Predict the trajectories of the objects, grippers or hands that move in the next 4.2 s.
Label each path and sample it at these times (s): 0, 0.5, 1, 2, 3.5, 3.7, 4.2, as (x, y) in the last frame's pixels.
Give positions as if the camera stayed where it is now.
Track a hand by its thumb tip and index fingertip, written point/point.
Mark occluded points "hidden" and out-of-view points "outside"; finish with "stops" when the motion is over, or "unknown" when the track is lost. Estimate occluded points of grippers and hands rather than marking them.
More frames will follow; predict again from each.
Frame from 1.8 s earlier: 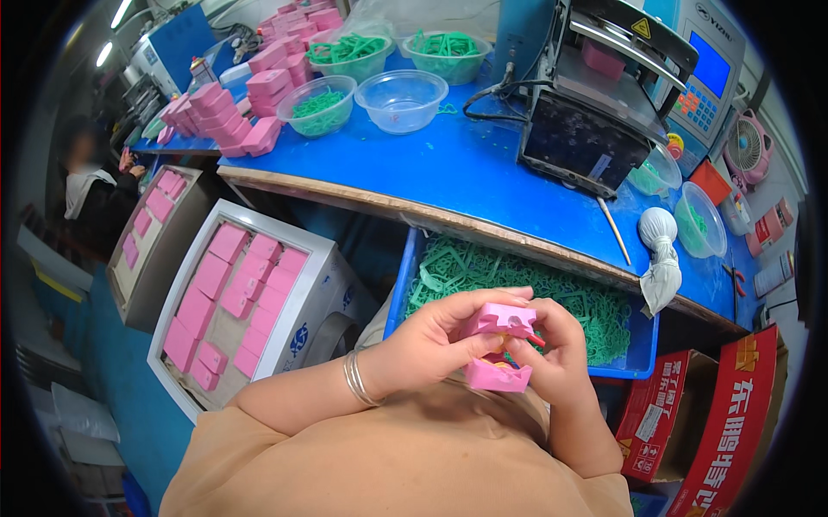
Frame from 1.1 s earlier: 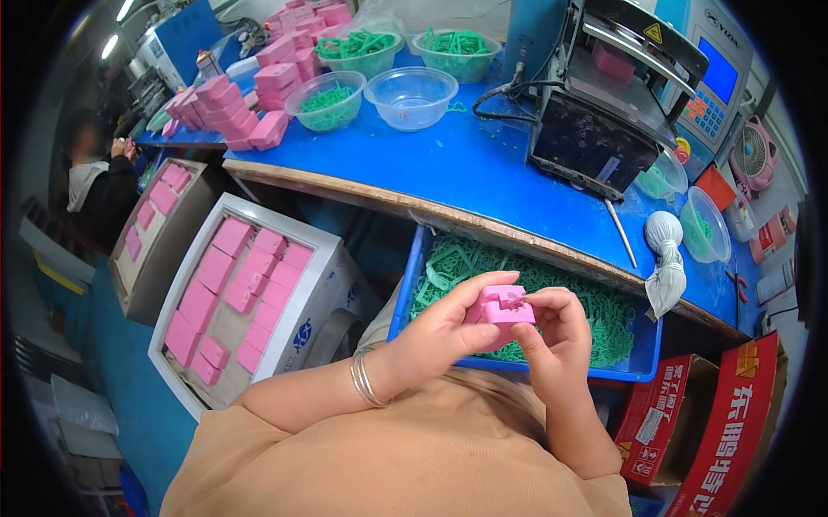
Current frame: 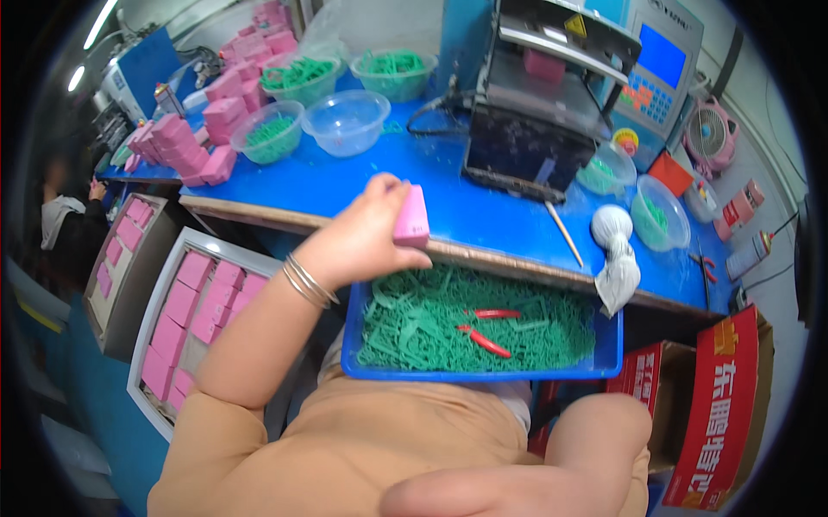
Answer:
pink rubber mold block: (410, 217) (415, 220) (365, 194) (457, 308) (570, 110) (555, 83) hidden
pink rubber mold block: (543, 65) (543, 65) (552, 88) (395, 187) (400, 189) (409, 191) (409, 190)
clear acrylic plate: (540, 96) (540, 96) (543, 142) (465, 304) (561, 175) (552, 127) (542, 93)
left hand: (416, 253)/(401, 177) (416, 256)/(404, 192) (394, 233)/(363, 172) (435, 351)/(442, 324) (417, 238)/(390, 173) (425, 216)/(400, 161) (420, 212)/(399, 163)
right hand: outside (610, 149)/(551, 151) (613, 201)/(556, 179) (456, 385)/(438, 337) (633, 220)/(577, 175) (615, 149)/(569, 128) (605, 125)/(573, 134)

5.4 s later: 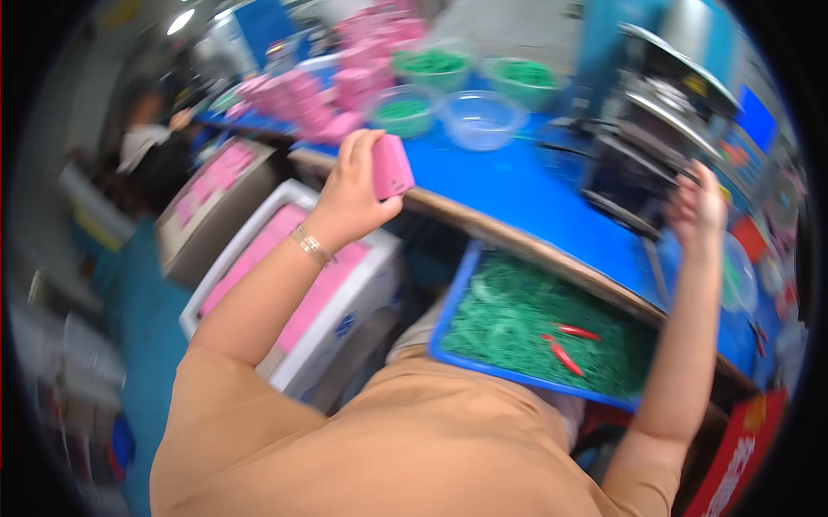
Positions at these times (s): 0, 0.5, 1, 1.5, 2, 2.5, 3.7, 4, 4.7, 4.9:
pink rubber mold block: (391, 167) (264, 296) (273, 299) stops
pink rubber mold block: (249, 329) (249, 329) (252, 326) (422, 273) (519, 332) (489, 335) (509, 296) (547, 319) (457, 294) (464, 307)
green wax ring: hidden hidden hidden hidden hidden hidden hidden hidden (465, 269) (487, 301)
left hand: (391, 194)/(379, 137) (283, 311)/(264, 284) (268, 344)/(255, 315) (445, 298)/(442, 253) (539, 373)/(543, 324) (512, 339)/(505, 321) (515, 311)/(499, 284) (528, 349)/(549, 289) (433, 224)/(482, 264) (458, 249)/(499, 279)
right hand: (693, 157)/(691, 183) (709, 174)/(702, 188) (714, 177)/(707, 189) (515, 310)/(524, 290) (530, 329)/(526, 333) (517, 324)/(506, 348) (545, 303)/(532, 307) (547, 315)/(535, 313) (474, 353)/(494, 327) (485, 338)/(514, 286)

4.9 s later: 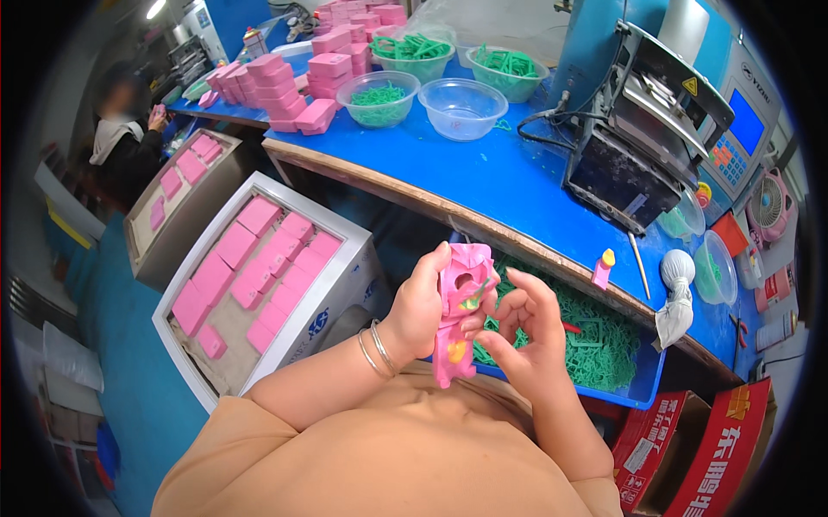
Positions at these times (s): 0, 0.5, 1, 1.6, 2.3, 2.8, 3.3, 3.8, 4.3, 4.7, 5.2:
pink rubber mold block: (459, 310) (463, 326) (470, 325) (479, 314) (478, 333) (482, 338) (484, 341) (487, 340) (519, 198) stops
green wax ring: (475, 297) (481, 316) hidden hidden (477, 324) (483, 329) (495, 332) (495, 337) (577, 283) (556, 283) (519, 302)
left hand: (444, 242)/(487, 274) (454, 256)/(501, 288) (457, 260)/(493, 289) (503, 313)/(503, 274) (479, 276)/(500, 275) (478, 276)/(505, 278) (475, 270)/(511, 279) (478, 281)/(506, 271) (530, 221)/(513, 172) (540, 295)/(539, 263) (513, 323)/(516, 317)
right hand: (472, 335)/(503, 282) (505, 313)/(493, 307) (494, 316)/(495, 310) (486, 342)/(500, 316) (489, 330)/(495, 324) (492, 334)/(500, 329) (497, 335)/(510, 329) (500, 346)/(511, 340) (590, 307)/(585, 284) (566, 309)/(563, 278) (526, 332)/(515, 335)

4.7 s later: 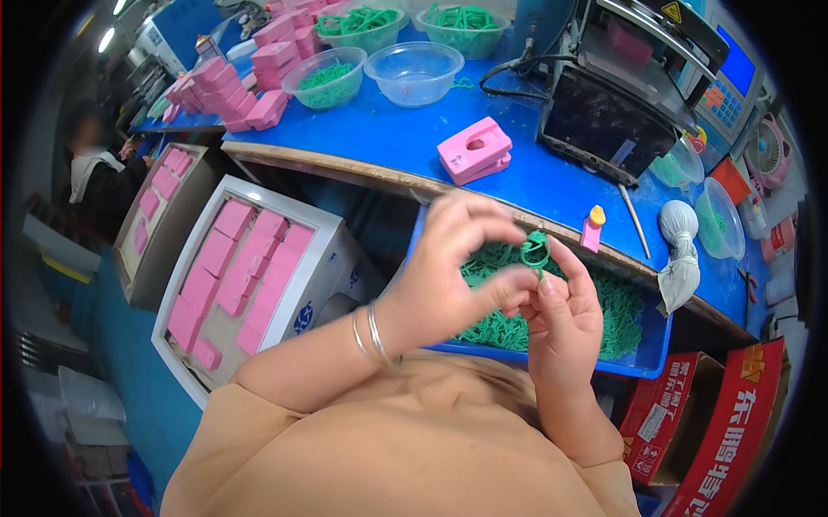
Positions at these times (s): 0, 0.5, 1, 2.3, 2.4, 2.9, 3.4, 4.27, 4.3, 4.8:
green wax ring: (534, 251) (494, 278) (498, 310) (498, 300) (498, 299) (497, 297) stops
left hand: (516, 267)/(511, 230) (489, 301)/(492, 294) (485, 311)/(489, 302) (494, 318)/(499, 312) (495, 319)/(500, 314) (493, 318)/(498, 310) (491, 317)/(496, 309) (491, 318)/(497, 310) (491, 318)/(497, 309) (489, 316)/(490, 313)
right hand: (549, 281)/(544, 243) (505, 311)/(493, 315) (497, 311)/(498, 326) (513, 311)/(505, 309) (515, 311)/(507, 310) (511, 314)/(501, 303) (508, 314)/(497, 301) (514, 314)/(502, 302) (514, 313)/(502, 300) (517, 297)/(505, 300)

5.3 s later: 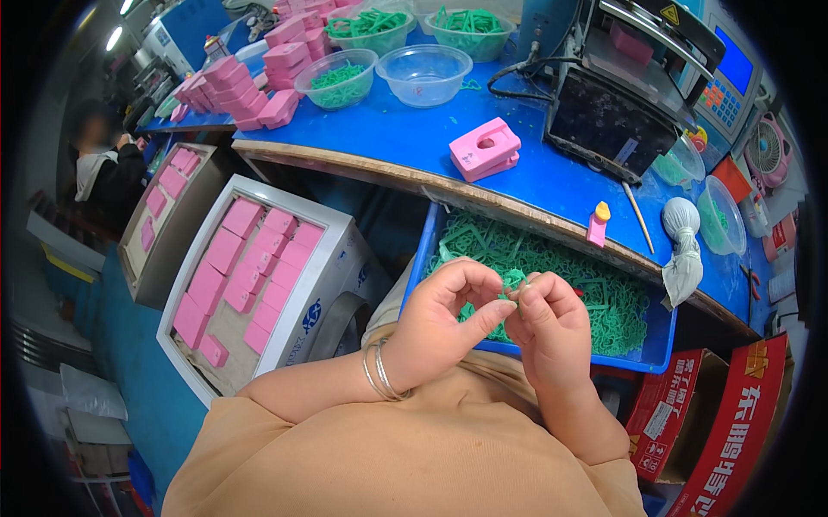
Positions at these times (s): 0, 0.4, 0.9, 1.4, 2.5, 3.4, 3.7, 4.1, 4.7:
pink rubber mold block: (485, 150) (485, 150) (485, 150) (485, 150) (485, 150) (499, 239) (467, 272) (470, 297) (474, 306)
white cloth powder pouch: (683, 243) (683, 243) (683, 243) (683, 243) (683, 243) (683, 243) (683, 243) (688, 234) (526, 300)
left hand: (504, 308)/(500, 295) (498, 305)/(491, 297) (495, 302)/(491, 294) (488, 289)/(487, 290) (322, 93)/(321, 93) (502, 219)/(522, 202) (434, 189)/(485, 240) (475, 230)/(501, 273) (461, 209)/(518, 236)
right hand: (528, 288)/(523, 301) (516, 296)/(524, 288) (548, 282)/(535, 282) (519, 297)/(512, 299) (484, 311)/(494, 318) (511, 320)/(535, 285) (583, 269)/(613, 256) (690, 255)/(693, 253) (550, 324)/(574, 300)

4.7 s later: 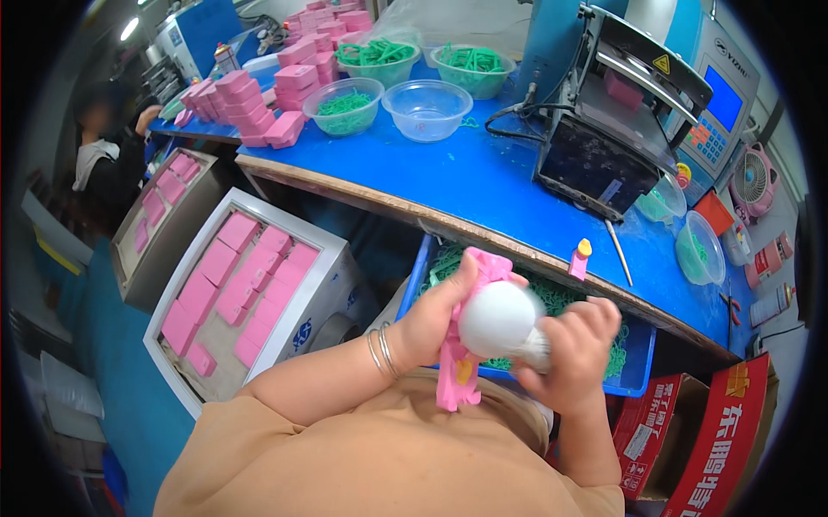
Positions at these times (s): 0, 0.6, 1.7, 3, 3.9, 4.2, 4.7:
pink rubber mold block: (466, 332) (480, 360) (486, 350) (490, 367) (499, 355) (501, 355) (490, 363)
white cloth powder pouch: (515, 328) (665, 281) stops
left hand: (459, 243)/(509, 269) (490, 306)/(540, 305) (483, 342)/(493, 312) (491, 356)/(504, 324) (500, 352)/(500, 328) (498, 357)/(501, 330) (493, 335)/(492, 314)
right hand: (535, 351)/(558, 329) (597, 318)/(625, 280) (578, 276)/(599, 274) (495, 343)/(517, 325) (530, 324)/(526, 300) (527, 330)/(520, 326) (479, 357)/(471, 336)

